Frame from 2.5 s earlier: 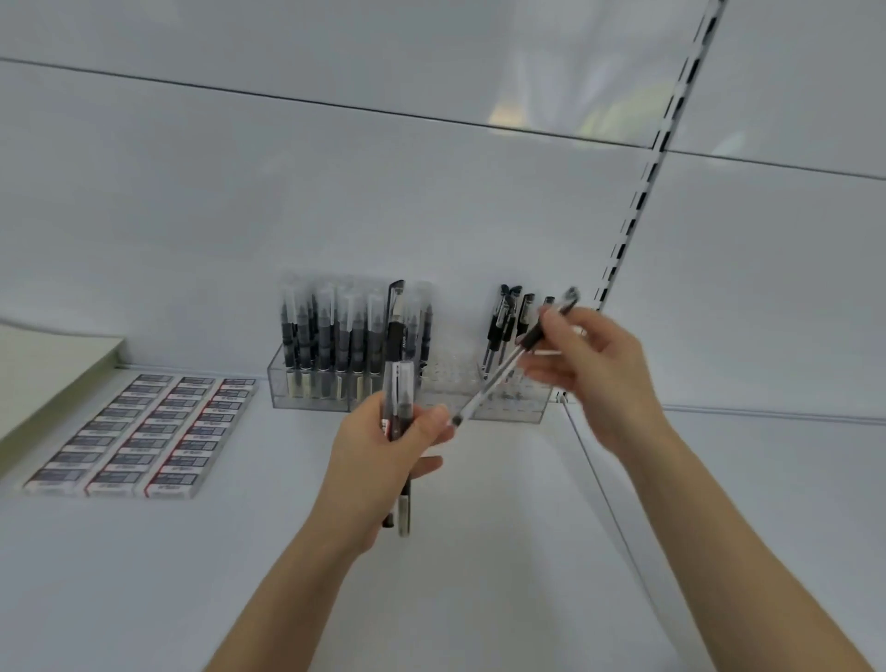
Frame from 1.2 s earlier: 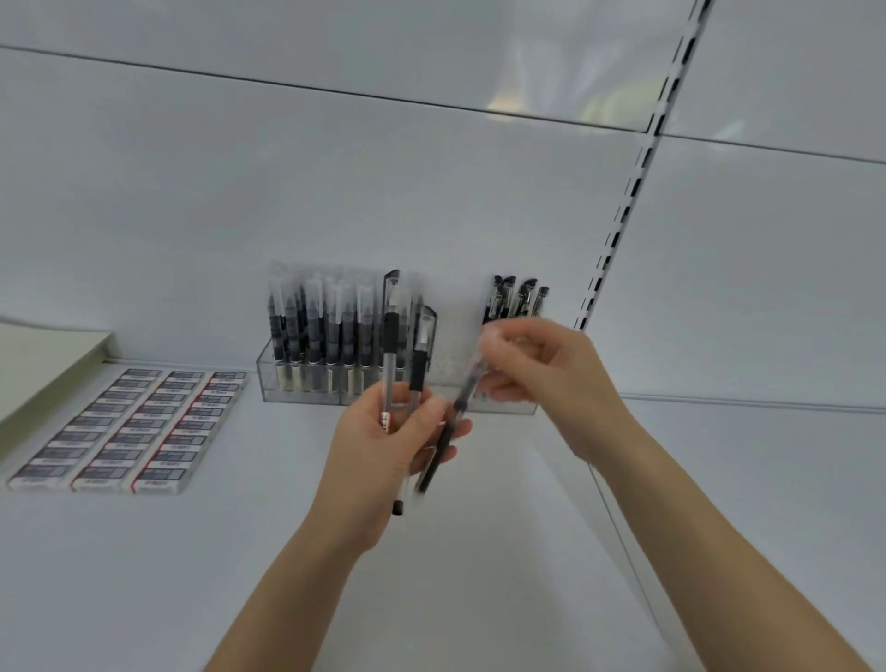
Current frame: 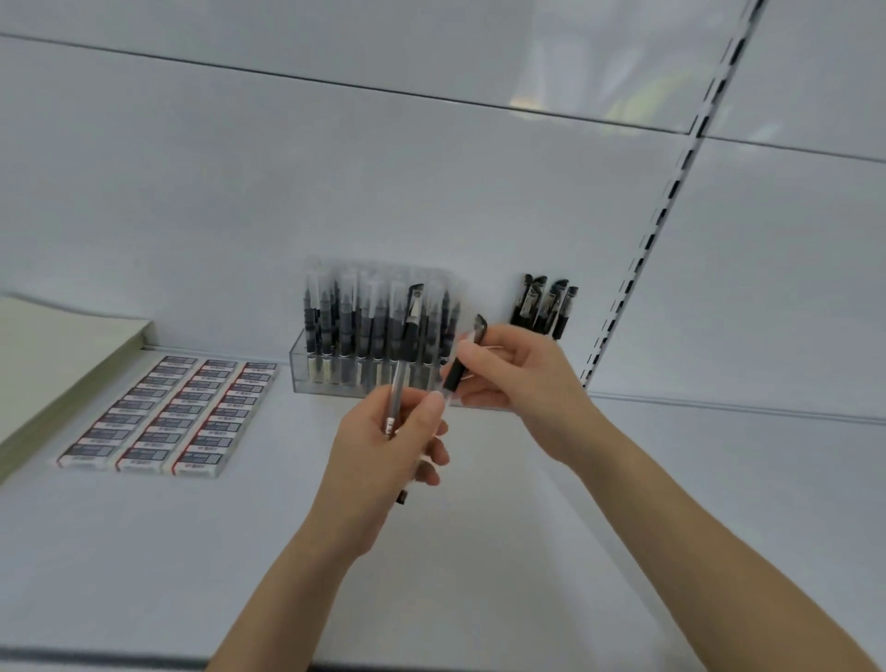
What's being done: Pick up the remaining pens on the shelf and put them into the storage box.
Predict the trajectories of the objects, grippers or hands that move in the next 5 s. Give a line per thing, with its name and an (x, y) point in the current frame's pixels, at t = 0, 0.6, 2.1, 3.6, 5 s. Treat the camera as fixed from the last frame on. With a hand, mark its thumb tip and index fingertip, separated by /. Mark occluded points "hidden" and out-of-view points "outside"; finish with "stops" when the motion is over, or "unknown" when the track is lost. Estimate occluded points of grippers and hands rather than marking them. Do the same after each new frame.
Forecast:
black-capped gel pen: (454, 377) (547, 331) hidden hidden hidden
black-capped gel pen: (400, 377) (451, 381) (563, 340) hidden hidden
left hand: (438, 392)/(441, 409) (447, 415)/(472, 401) (485, 511)/(452, 488) outside outside
right hand: (458, 346)/(452, 352) (554, 301)/(555, 307) (564, 327)/(574, 324) unknown

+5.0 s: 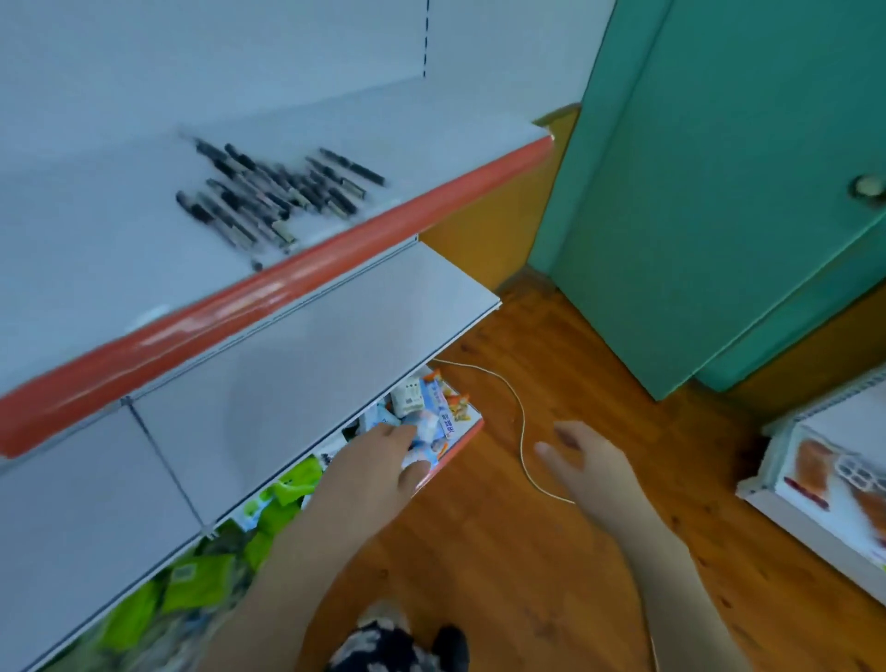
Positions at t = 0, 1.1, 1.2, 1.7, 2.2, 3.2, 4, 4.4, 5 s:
bunch of black pens: (233, 215) (265, 234) (266, 232) (263, 220) (213, 204) outside hidden hidden hidden
clear-capped black pen: hidden hidden hidden (362, 166) (371, 127) hidden hidden hidden hidden
left hand: (430, 445)/(424, 406) (270, 173)/(212, 186) (269, 175)/(212, 186) (243, 176)/(226, 179) (211, 158)/(216, 157) outside unknown
right hand: (536, 435)/(550, 411) (329, 168)/(344, 163) (329, 168)/(341, 160) (331, 154)/(364, 167) (338, 99)/(350, 118) unknown

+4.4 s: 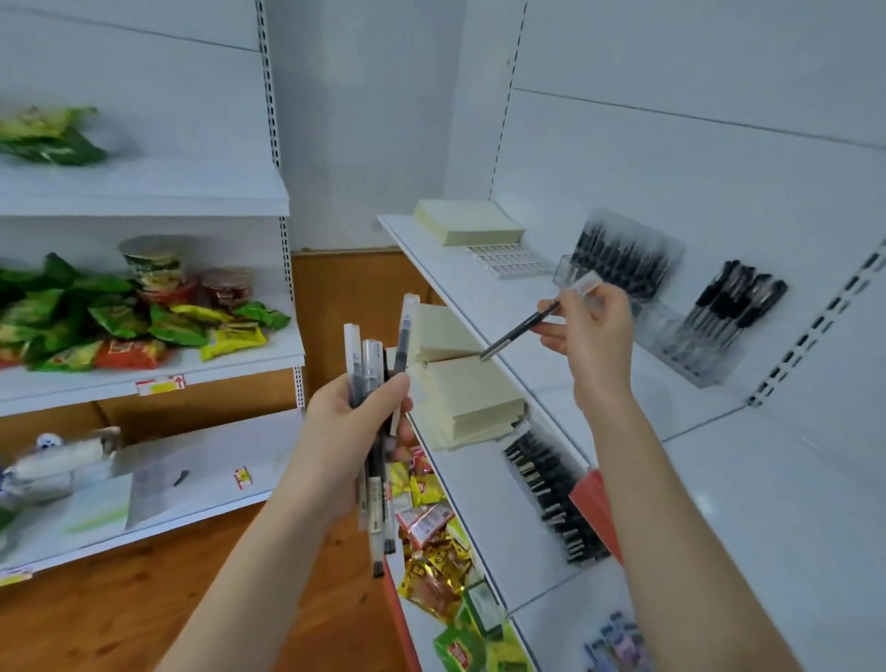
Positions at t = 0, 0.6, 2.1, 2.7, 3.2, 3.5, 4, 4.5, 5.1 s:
bunch of black pens: (372, 441) (455, 300) (545, 279) (549, 279) (556, 278) (563, 284) (571, 292) (565, 283) (568, 282)
clear-capped black pen: (537, 319) (648, 280) (683, 248) (673, 263) (631, 239) (631, 239) (631, 239) (631, 239) hidden
black-capped gel pen: hidden hidden (540, 290) (554, 286) (567, 285) (674, 279) (709, 270) (703, 276) hidden
clear-capped black pen: hidden hidden hidden hidden hidden (562, 264) (576, 267) (580, 259) (582, 260)
left hand: (407, 371)/(408, 393) (493, 269)/(489, 273) (579, 264)/(581, 263) (585, 259)/(592, 267) (597, 261)/(601, 268) (606, 264)/(602, 278) (603, 277)/(616, 276) (603, 270)/(608, 265) (606, 272)/(611, 267)
right hand: (565, 291)/(575, 285) (674, 268)/(684, 269) (716, 223)/(724, 221) (694, 241)/(702, 237) (621, 241)/(616, 250) (734, 246)/(731, 246) (755, 236)/(759, 233) (739, 237)/(748, 240) (669, 234)/(681, 244)

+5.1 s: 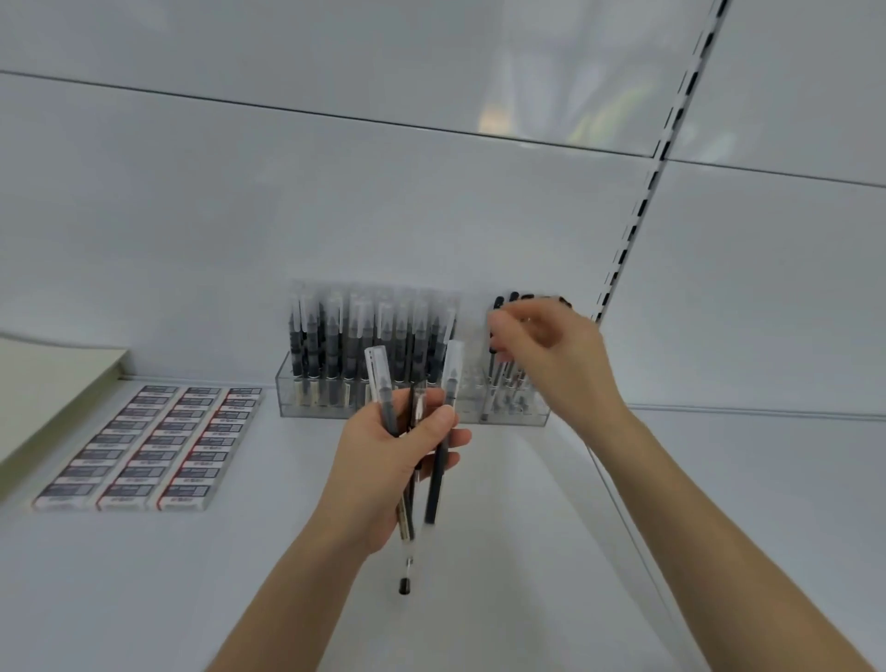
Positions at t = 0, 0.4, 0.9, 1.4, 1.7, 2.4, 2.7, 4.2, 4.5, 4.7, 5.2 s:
bunch of black pens: (404, 457) (362, 450) (364, 453) (388, 454) hidden hidden hidden hidden hidden hidden hidden
clear-capped black pen: (443, 432) (505, 316) (467, 338) stops
black-capped gel pen: (411, 488) (368, 472) (374, 466) (407, 466) (481, 365) (479, 323) (474, 339) (510, 349) hidden hidden hidden
clear-capped black pen: (392, 443) (360, 436) (356, 443) (386, 444) (368, 442) (368, 433) (391, 427) (424, 430) (432, 430) (442, 419) (495, 310)
left hand: (448, 407)/(448, 395) (401, 385)/(413, 372) (396, 403)/(404, 390) (432, 405)/(433, 398) (399, 392)/(413, 401) (376, 389)/(387, 403) (399, 394)/(410, 387) (434, 401)/(441, 391) (444, 403)/(453, 391) (448, 409)/(457, 394) (435, 484)/(419, 449)
right hand: (492, 313)/(496, 314) (531, 253)/(528, 249) (476, 286)/(477, 284) (427, 362)/(427, 362) (521, 292)/(520, 284) (498, 264)/(494, 267) (494, 272)/(491, 271) (530, 312)/(520, 305) (491, 329)/(488, 326) (467, 358)/(468, 349) (512, 256)/(507, 246)

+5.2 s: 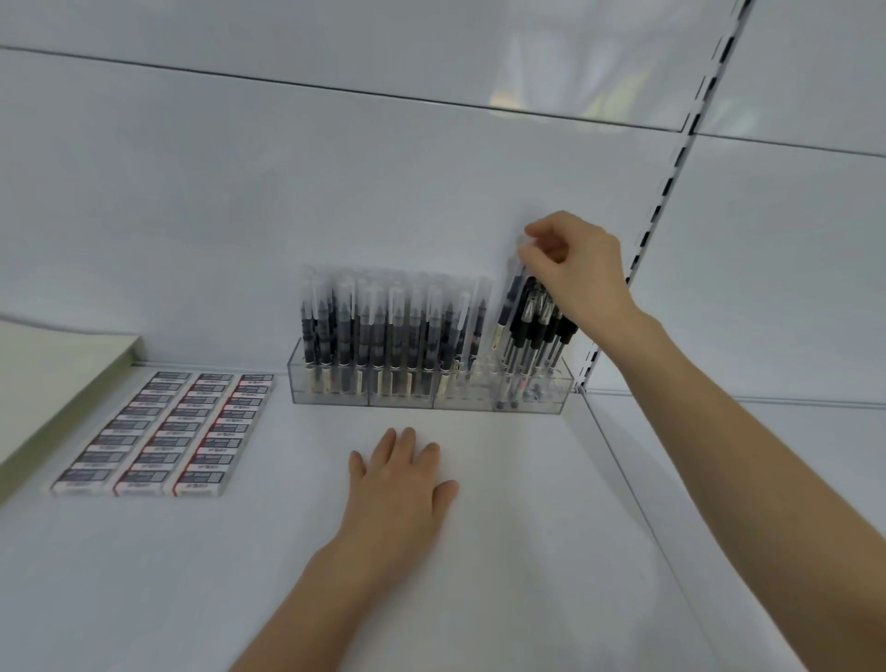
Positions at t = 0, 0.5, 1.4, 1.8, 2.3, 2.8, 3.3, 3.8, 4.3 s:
clear-capped black pen: (511, 295) (508, 296) (495, 327) (492, 333) (492, 333) hidden hidden hidden hidden
left hand: (449, 472)/(433, 436) (447, 472)/(433, 437) (446, 472)/(432, 442) (460, 478)/(443, 449) outside/(602, 656) outside unknown
right hand: (530, 239)/(525, 228) (523, 234)/(519, 230) (502, 274)/(502, 280) (542, 282)/(541, 290) outside unknown

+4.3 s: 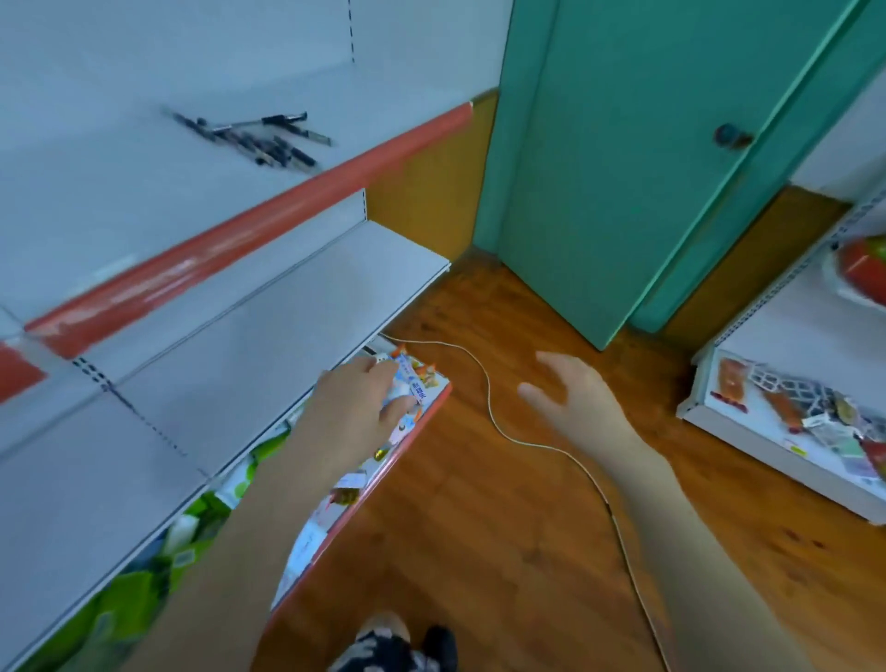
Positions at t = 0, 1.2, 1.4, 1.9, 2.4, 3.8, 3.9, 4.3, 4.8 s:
black-capped gel pen: (257, 122) (258, 117) (256, 91) (296, 59) (323, 112) (74, 355) outside hidden hidden
bunch of black pens: (256, 145) (264, 165) (257, 164) (235, 165) (207, 148) (113, 416) outside hidden hidden
clear-capped black pen: (305, 133) (305, 133) (305, 133) (305, 133) (302, 129) (31, 339) outside hidden hidden
left hand: (409, 394)/(393, 362) (289, 137)/(246, 150) (287, 132)/(240, 144) (249, 129)/(220, 135) (215, 133)/(214, 136) (78, 334)/(83, 321) outside unknown
right hand: (519, 381)/(535, 346) (289, 116)/(285, 113) (282, 102)/(287, 111) (298, 58)/(302, 61) (277, 118)/(305, 101) (14, 320)/outside outside unknown

